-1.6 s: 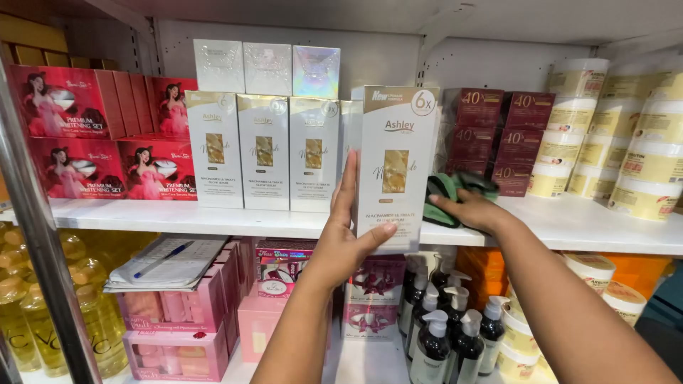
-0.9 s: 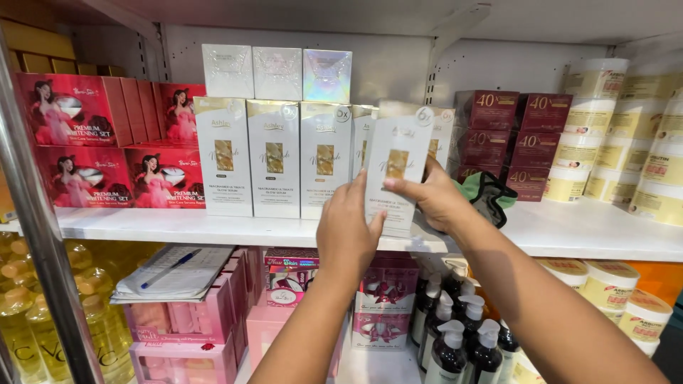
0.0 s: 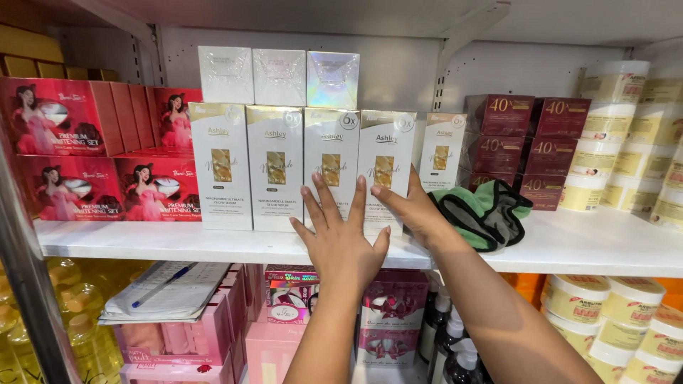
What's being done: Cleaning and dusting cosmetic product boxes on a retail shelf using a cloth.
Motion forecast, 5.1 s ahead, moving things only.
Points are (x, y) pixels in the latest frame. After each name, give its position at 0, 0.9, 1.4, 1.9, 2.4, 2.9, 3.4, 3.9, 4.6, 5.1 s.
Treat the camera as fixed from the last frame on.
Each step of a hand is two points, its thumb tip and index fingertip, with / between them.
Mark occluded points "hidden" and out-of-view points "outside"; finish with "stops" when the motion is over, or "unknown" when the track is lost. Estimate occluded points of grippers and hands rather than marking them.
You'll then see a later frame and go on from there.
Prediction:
white and gold Ashley serum box: (385, 171) (365, 175) stops
white and gold Ashley serum box: (442, 155) (467, 156) (445, 152) (447, 156) (464, 165) (496, 175) (497, 180) (485, 238) (414, 292) (377, 324)
green cloth with black trim: (482, 215) (547, 231) (554, 200) (551, 200) (557, 195) (554, 209) (556, 214) (581, 203) (497, 379) (409, 382)
left hand: (388, 231)/(360, 176) (510, 194)/(470, 158) (474, 178)/(410, 169) (468, 181)/(419, 169) (491, 191)/(433, 178) (516, 227)/(453, 185) (507, 230)/(455, 165) (502, 301)/(476, 246) (427, 344)/(362, 263) (382, 354)/(343, 282)
right hand: (372, 188)/(390, 159) (521, 240)/(526, 207) (532, 197)/(548, 185) (528, 197)/(537, 180) (532, 189)/(546, 174) (543, 193)/(523, 193) (521, 213)/(535, 187) (544, 179)/(549, 147) (457, 281)/(482, 217) (402, 303)/(402, 243)

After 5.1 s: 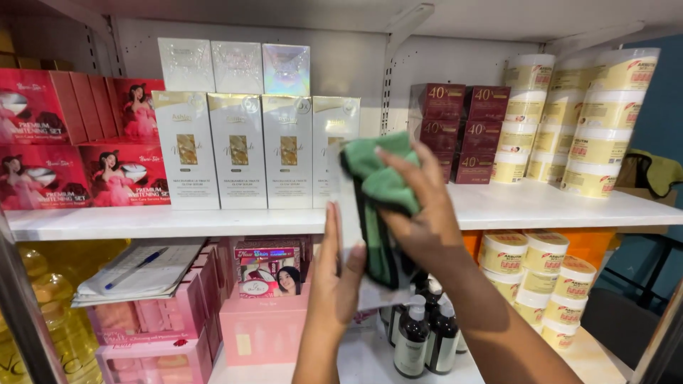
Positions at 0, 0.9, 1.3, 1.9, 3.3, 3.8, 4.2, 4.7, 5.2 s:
white and gold Ashley serum box: (357, 224) (352, 162) (368, 192) (385, 201) (375, 202) (376, 226) (378, 218) (389, 158) (405, 175)
green cloth with black trim: (382, 197) (441, 213) (465, 216) (446, 182) (419, 201) (452, 188) (453, 164) (406, 230) (445, 175)
left hand: (363, 244)/(328, 203) (411, 202)/(326, 184) (415, 226)/(378, 200) (371, 253)/(390, 238) (368, 244)/(346, 216) (336, 238)/(341, 216) (316, 236)/(339, 224) (353, 204)/(358, 190) (412, 232)/(365, 209)
right hand: (376, 209)/(374, 156) (436, 220)/(414, 203) (447, 212)/(423, 196) (442, 138)/(410, 140) (412, 173)/(447, 129) (436, 161)/(410, 135) (436, 127)/(416, 137) (427, 204)/(404, 195) (446, 146)/(444, 136)

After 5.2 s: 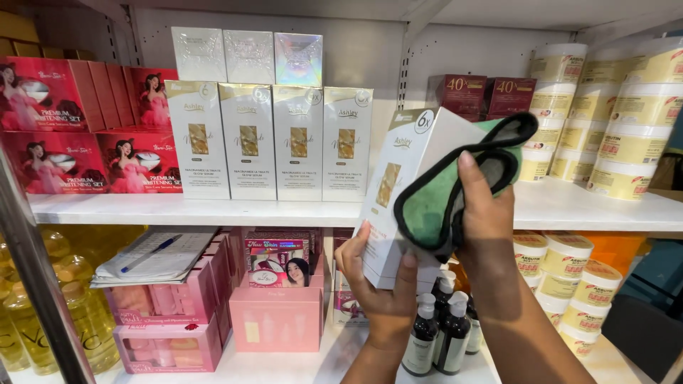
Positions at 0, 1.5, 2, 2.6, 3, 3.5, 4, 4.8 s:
white and gold Ashley serum box: (411, 192) (449, 130) (461, 72) (396, 52) (379, 63) (363, 56) (365, 65) (365, 51)
left hand: (414, 255)/(365, 226) (495, 175)/(441, 159) (442, 149)/(423, 97) (400, 172)/(366, 110) (388, 175)/(358, 117) (380, 178)/(358, 119) (384, 181)/(353, 118) (385, 173)/(348, 116)
right hand: (457, 163)/(457, 150) (480, 176)/(487, 124) (505, 56)/(465, 56) (411, 1)/(381, 31) (404, 11)/(387, 28) (344, 59)/(382, 39) (346, 63)/(365, 63) (364, 89)/(378, 83)

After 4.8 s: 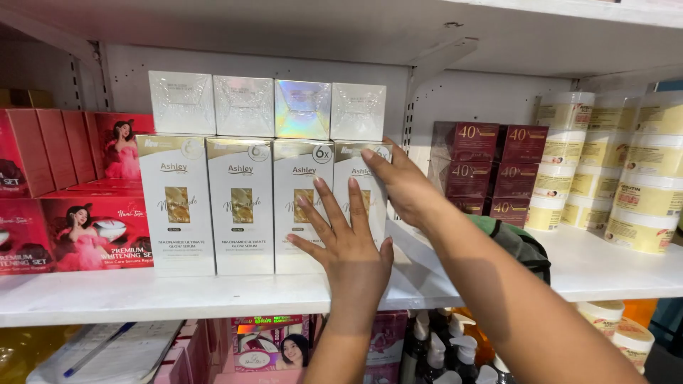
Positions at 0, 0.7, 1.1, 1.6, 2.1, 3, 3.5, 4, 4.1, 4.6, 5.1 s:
green cloth with black trim: (514, 245) (508, 247) (561, 232) (427, 239) (423, 237) (661, 235) (616, 251) (577, 247) (563, 249) outside (564, 255)
left hand: (391, 240)/(349, 181) (373, 240)/(356, 205) (401, 238)/(404, 189) (419, 238)/(420, 191) (413, 242)/(412, 193) (509, 257)/(496, 215) (511, 248)/(481, 217) (499, 249)/(483, 219) (498, 248)/(486, 219) (491, 250)/(477, 220) (488, 254)/(473, 224)
right hand: (365, 150)/(375, 138) (496, 251)/(496, 216) (510, 224)/(515, 202) (391, 229)/(390, 210) (392, 232)/(393, 216) (640, 222)/(611, 194) (578, 250)/(567, 226) (554, 236)/(526, 212) (540, 245)/(515, 224) (664, 284)/(610, 280) (514, 251)/(498, 227)

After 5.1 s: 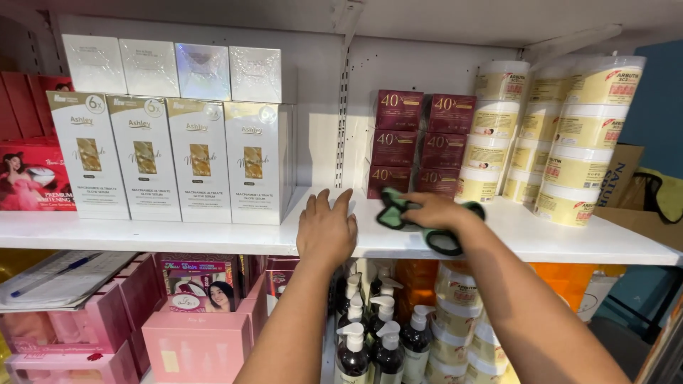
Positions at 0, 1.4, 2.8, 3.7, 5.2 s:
green cloth with black trim: (425, 221) (406, 243) (386, 231) (407, 245) (377, 233)
left hand: (351, 217)/(345, 189) (361, 215)/(334, 191) (335, 204)/(318, 185) (313, 198)/(306, 178) (325, 204)/(311, 173)
right hand: (400, 219)/(397, 197) (383, 252)/(367, 227) (369, 216)/(363, 201) (402, 227)/(386, 206) (333, 223)/(323, 205)

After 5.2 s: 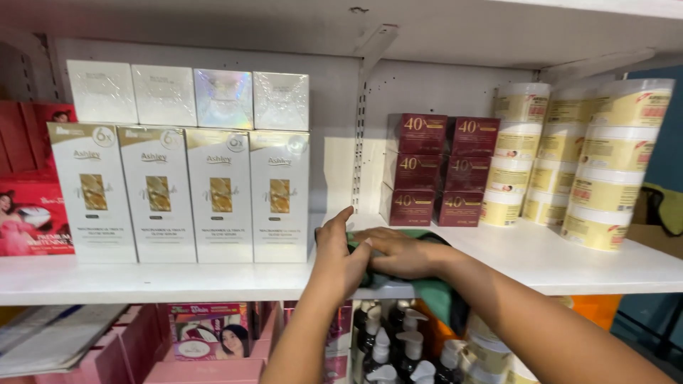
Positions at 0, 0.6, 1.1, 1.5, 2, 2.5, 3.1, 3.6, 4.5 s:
green cloth with black trim: (422, 272) (559, 273) (488, 279) (455, 162) (446, 163) (432, 166) (437, 162) (382, 213) (460, 279)
maroon 40x product box: (419, 133) (419, 133) (419, 133) (419, 133) (410, 129) (400, 129) (396, 125) (340, 202) (386, 278)
left hand: (366, 242)/(346, 206) (379, 257)/(368, 222) (403, 215)/(386, 190) (398, 164)/(374, 152) (423, 136)/(371, 129) (408, 135)/(378, 126) (421, 137)/(361, 118) (373, 210)/(319, 187) (386, 309)/(336, 226)
right hand: (371, 262)/(355, 241) (521, 246)/(524, 234) (484, 253)/(453, 235) (466, 140)/(483, 113) (454, 150)/(469, 126) (433, 156)/(443, 129) (436, 153)/(451, 124) (396, 211)/(413, 170) (458, 276)/(458, 237)

